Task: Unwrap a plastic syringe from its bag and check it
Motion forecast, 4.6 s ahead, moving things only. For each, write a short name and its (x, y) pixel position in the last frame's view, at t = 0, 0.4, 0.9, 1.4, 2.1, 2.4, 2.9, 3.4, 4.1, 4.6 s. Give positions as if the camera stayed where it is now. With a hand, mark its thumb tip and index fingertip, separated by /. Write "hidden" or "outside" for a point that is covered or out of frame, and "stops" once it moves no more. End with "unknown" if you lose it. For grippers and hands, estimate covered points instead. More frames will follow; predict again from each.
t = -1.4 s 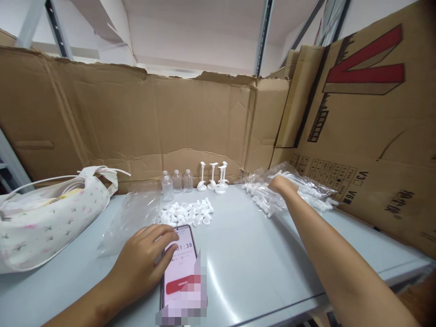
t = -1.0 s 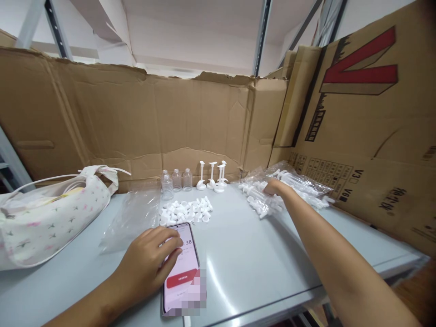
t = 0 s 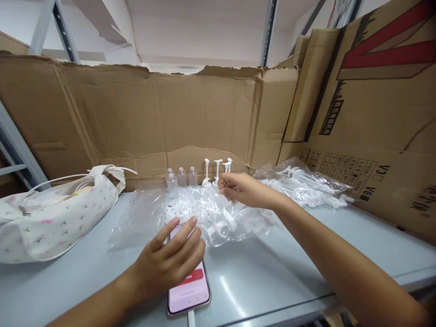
clear plastic bag: (228, 216) (223, 217) (211, 219) (197, 235) (182, 224) (197, 192) (186, 185) (195, 174) (227, 163) (253, 147)
clear syringe with white plunger: (230, 223) (230, 223) (220, 225) (211, 236) (203, 203) (200, 191) (189, 186) (190, 187) (185, 195) (185, 196)
left hand: (197, 250)/(203, 247) (177, 229)/(179, 223) (176, 225)/(182, 212) (183, 250)/(200, 227) (186, 230)/(200, 208) (178, 206)/(185, 187) (179, 201)/(183, 186) (181, 200)/(180, 186) (175, 206)/(178, 191) (173, 207)/(178, 192)
right hand: (226, 190)/(225, 193) (228, 194)/(229, 196) (223, 198)/(224, 203) (216, 202)/(214, 209) (210, 203)/(204, 212) (224, 182)/(231, 154) (231, 173)/(229, 177) (234, 171)/(237, 176) (266, 162)/(267, 162) (285, 159)/(284, 158)

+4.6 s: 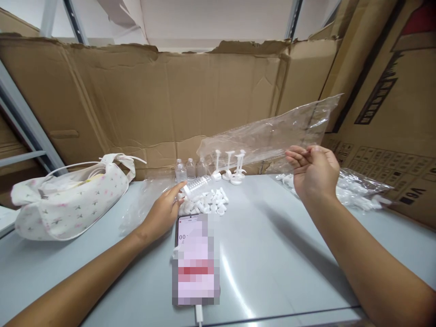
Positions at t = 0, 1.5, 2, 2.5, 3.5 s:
clear plastic bag: (272, 136) (321, 222) (311, 229) (280, 227) (261, 218)
clear syringe with white plunger: (194, 187) (171, 185) (235, 235) (244, 224) (244, 227)
small white nozzle cap: hidden (199, 174) (266, 239) (275, 223) (275, 222)
left hand: (181, 198)/(186, 183) (160, 193)/(164, 179) (213, 231)/(229, 217) (228, 226)/(230, 210) (185, 238)/(178, 245)
right hand: (312, 151)/(313, 149) (281, 158)/(290, 160) (278, 159)/(284, 159) (263, 168)/(266, 170) (263, 172)/(263, 171)

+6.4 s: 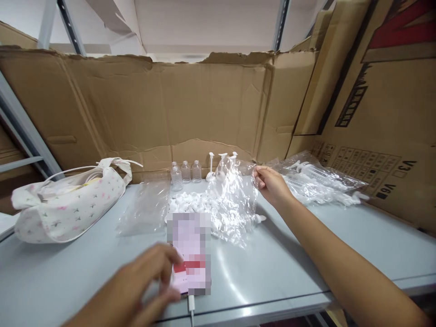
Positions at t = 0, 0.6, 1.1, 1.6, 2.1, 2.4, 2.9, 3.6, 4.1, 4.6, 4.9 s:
clear plastic bag: (232, 200) (227, 189) (224, 207) (192, 176) (194, 166) (204, 182) (197, 213) (206, 245) (210, 249) (211, 249) (211, 241)
left hand: (161, 290)/(162, 290) (190, 199)/(191, 196) (202, 236)/(198, 190) (188, 205)/(177, 199) (188, 204)/(179, 198) (191, 214)/(186, 206) (177, 201)/(183, 193) (176, 200)/(186, 198) (180, 204)/(193, 203) (180, 204)/(193, 204) (184, 208)/(192, 202)
right hand: (254, 169)/(258, 170) (261, 170)/(263, 170) (248, 170)/(250, 173) (209, 212)/(205, 192) (209, 209)/(205, 198) (216, 197)/(211, 194) (207, 220)/(202, 216) (209, 212)/(206, 212) (213, 197)/(215, 204) (213, 200)/(218, 209) (221, 190)/(224, 199)

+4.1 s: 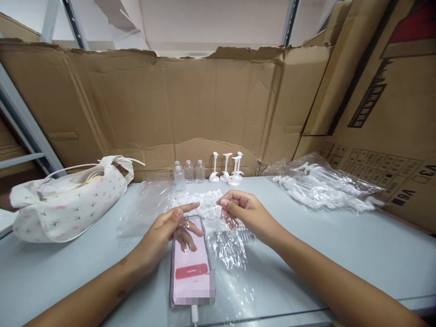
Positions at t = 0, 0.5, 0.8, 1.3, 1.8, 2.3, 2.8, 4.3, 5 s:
clear plastic bag: (217, 259) (217, 259) (218, 250) (163, 181) (144, 205) stops
clear syringe with white plunger: (233, 235) (233, 235) (233, 235) (233, 235) (233, 235) (236, 227) (235, 193) (217, 206) (217, 203)
small white nozzle cap: (269, 226) (269, 226) (269, 226) (269, 226) (256, 226) (244, 226) (232, 226) (177, 214) (181, 208)
left hand: (184, 207)/(197, 205) (184, 207)/(197, 207) (188, 212)/(196, 205) (150, 176)/(147, 178) (142, 186)/(134, 185) (138, 175)/(137, 175) (206, 236)/(206, 216) (187, 216)/(188, 217) (189, 212)/(187, 202)
right hand: (219, 200)/(220, 207) (219, 203)/(224, 213) (228, 193)/(230, 203) (238, 184)/(236, 191) (232, 191)/(233, 199) (238, 246)/(220, 217) (236, 197)/(231, 179) (237, 203)/(220, 191) (234, 198)/(220, 187)

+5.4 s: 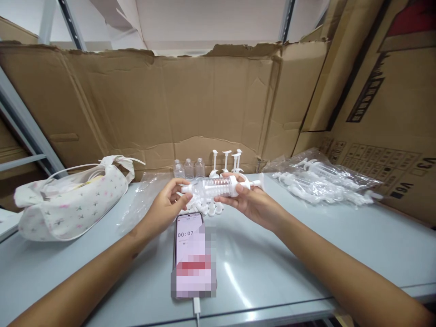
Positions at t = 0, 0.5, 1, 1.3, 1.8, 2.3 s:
clear syringe with white plunger: (222, 187) (227, 180) (230, 178) (246, 168) (229, 180) (230, 182)
small white nozzle cap: (187, 189) (192, 182) (197, 178) hidden hidden hidden
left hand: (192, 192)/(191, 187) (193, 177)/(188, 196) (195, 172)/(194, 187) (199, 190)/(195, 192) (214, 197)/(209, 170) (218, 185)/(215, 176)
right hand: (238, 185)/(225, 176) (241, 177)/(230, 172) (245, 170)/(234, 173) (259, 161)/(256, 165) (244, 170)/(229, 173) (246, 169)/(232, 179)

